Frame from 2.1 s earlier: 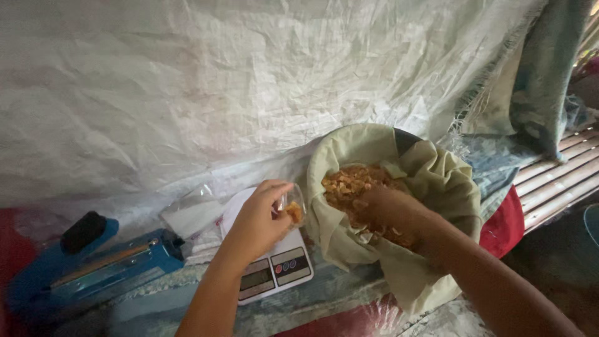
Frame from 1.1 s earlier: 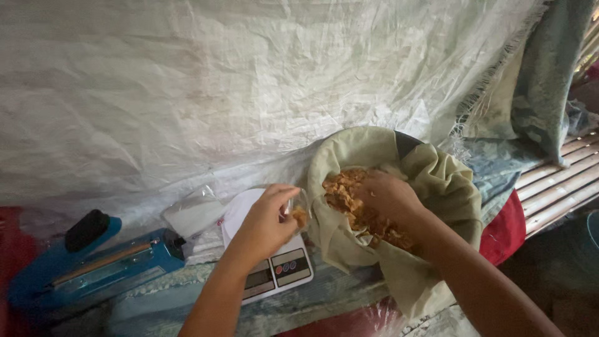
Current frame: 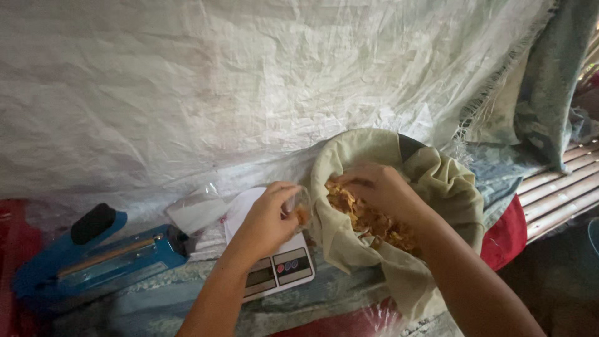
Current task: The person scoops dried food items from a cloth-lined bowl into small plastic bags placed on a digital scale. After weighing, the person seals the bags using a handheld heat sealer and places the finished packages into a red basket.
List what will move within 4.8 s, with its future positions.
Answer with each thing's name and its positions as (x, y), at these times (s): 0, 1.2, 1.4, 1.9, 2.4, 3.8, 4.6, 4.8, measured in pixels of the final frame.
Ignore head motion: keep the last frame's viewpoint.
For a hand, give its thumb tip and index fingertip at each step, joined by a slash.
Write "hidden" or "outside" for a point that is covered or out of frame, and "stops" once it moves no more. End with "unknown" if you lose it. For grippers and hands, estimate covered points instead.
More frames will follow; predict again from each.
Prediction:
clear plastic bag of dried chips: (300, 213) (297, 209) (298, 208) (278, 197) (270, 191) (251, 209) (284, 219) (282, 217)
left hand: (297, 219)/(302, 188) (292, 215)/(298, 184) (295, 219)/(298, 188) (251, 203)/(269, 189) (253, 198)/(268, 183) (277, 223)/(276, 215) (274, 202)/(288, 188) (269, 208)/(281, 188)
right hand: (349, 189)/(342, 180) (360, 178)/(357, 172) (325, 199)/(315, 193) (307, 197)/(307, 195) (302, 203)/(291, 193) (358, 199)/(354, 191) (332, 196)/(329, 187) (299, 205)/(291, 197)

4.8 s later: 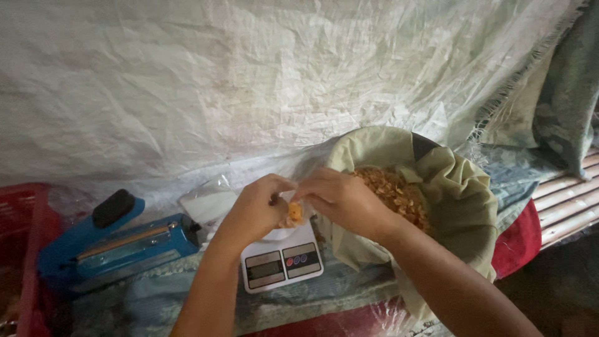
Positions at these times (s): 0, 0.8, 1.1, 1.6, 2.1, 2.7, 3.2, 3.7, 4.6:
clear plastic bag of dried chips: (293, 212) (287, 208) (288, 207) (282, 208) (274, 211) (273, 220) (274, 212) (279, 207) (282, 216)
left hand: (279, 202)/(292, 184) (277, 199)/(290, 180) (276, 201)/(288, 183) (267, 200)/(283, 182) (274, 224)/(280, 214) (267, 208)/(270, 208) (269, 218)/(276, 211) (263, 220)/(269, 215) (266, 223)/(262, 206)
right hand: (310, 201)/(302, 192) (370, 194)/(369, 189) (376, 190)/(375, 187) (295, 204)/(281, 195) (314, 201)/(310, 194) (363, 188)/(359, 172) (319, 225)/(315, 218) (304, 222)/(294, 206) (299, 194)/(288, 189)

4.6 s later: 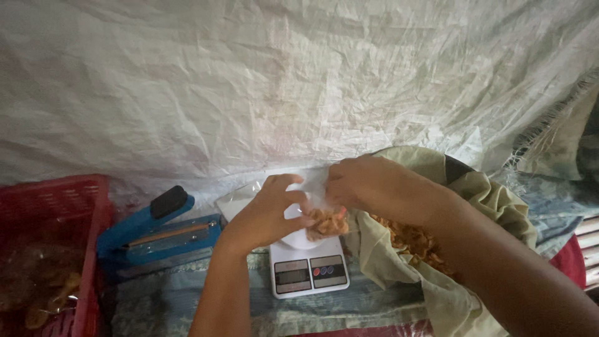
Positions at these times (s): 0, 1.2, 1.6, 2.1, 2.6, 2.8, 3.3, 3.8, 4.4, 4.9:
clear plastic bag of dried chips: (325, 219) (295, 210) (277, 173) (281, 168) (283, 173) (289, 174) (288, 176) (290, 172) (292, 178) (292, 180)
left hand: (308, 225)/(305, 209) (287, 202)/(276, 198) (256, 153)/(243, 128) (270, 154)/(273, 151) (261, 151)/(274, 159) (243, 147)/(259, 145) (267, 151)/(278, 151) (269, 157)/(277, 159) (272, 156)/(278, 159) (244, 150)/(253, 158)
right hand: (345, 200)/(334, 195) (321, 199)/(323, 190) (301, 160)/(302, 136) (298, 154)/(295, 156) (302, 153)/(292, 155) (315, 149)/(301, 157) (307, 157)/(294, 162) (330, 144)/(308, 153) (317, 145)/(298, 154) (310, 152)/(300, 156)

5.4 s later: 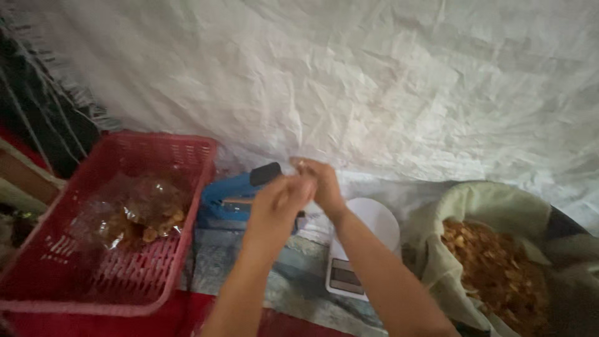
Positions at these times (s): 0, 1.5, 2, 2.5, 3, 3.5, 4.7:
clear plastic bag of dried chips: hidden (237, 211) (239, 207) (243, 208) (249, 206) (246, 189) (247, 188)
left hand: (304, 188)/(311, 188) (251, 216)/(240, 207) (253, 216)/(229, 204) (258, 216)/(232, 204) (262, 215)/(232, 202) (260, 217)/(230, 204) (250, 214)/(251, 216)
right hand: (299, 173)/(292, 166) (246, 210)/(227, 197) (248, 210)/(223, 196) (263, 211)/(247, 199) (264, 187)/(255, 165) (269, 203)/(261, 186) (270, 201)/(266, 188)

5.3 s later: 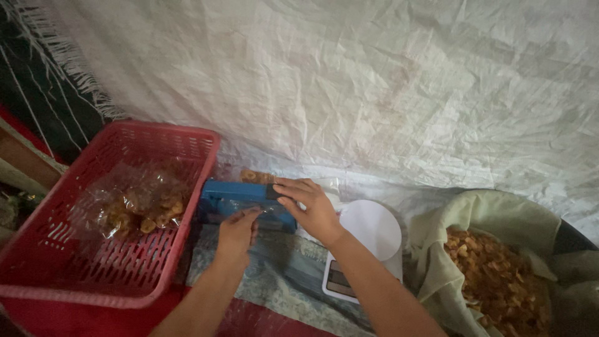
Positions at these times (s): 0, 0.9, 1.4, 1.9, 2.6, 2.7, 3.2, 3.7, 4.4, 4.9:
clear plastic bag of dried chips: (256, 183) (253, 202) (253, 192) (257, 186) (259, 185) (259, 185) (260, 185) (259, 184) (260, 185) (260, 193)
left hand: (257, 212)/(259, 213) (256, 204)/(257, 211) (262, 207)/(266, 214) (263, 208)/(269, 213) (255, 209)/(262, 211) (247, 206)/(253, 208) (234, 207)/(236, 207) (247, 208)/(247, 215) (265, 209)/(267, 215) (264, 205)/(266, 209)
right hand: (279, 201)/(274, 187) (269, 187)/(261, 172) (278, 202)/(268, 187) (278, 205)/(271, 190) (279, 204)/(273, 189) (280, 204)/(273, 189) (279, 204)/(274, 190) (280, 204)/(275, 190) (281, 205)/(276, 190) (280, 199)/(274, 183)

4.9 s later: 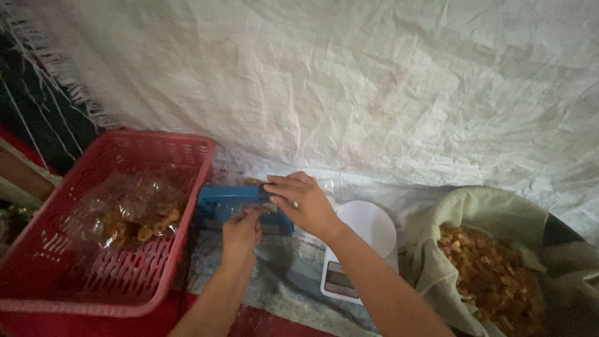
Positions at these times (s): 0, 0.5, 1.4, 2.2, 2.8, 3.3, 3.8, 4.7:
clear plastic bag of dried chips: (253, 198) (321, 208) (346, 222) (162, 189) (135, 236) stops
empty clear plastic bag: hidden hidden hidden hidden (323, 195) (333, 198) (379, 193) (380, 198)
left hand: (257, 210)/(259, 213) (319, 194)/(321, 202) (343, 211)/(348, 208) (141, 187)/(142, 185) (320, 214)/(318, 200) (328, 200)/(326, 194) (356, 196)/(361, 198) (353, 192)/(355, 203)
right hand: (272, 202)/(266, 187) (325, 214)/(327, 175) (354, 214)/(340, 206) (347, 217)/(345, 212) (332, 217)/(328, 203) (341, 217)/(335, 210) (408, 194)/(398, 193) (411, 197)/(401, 195)

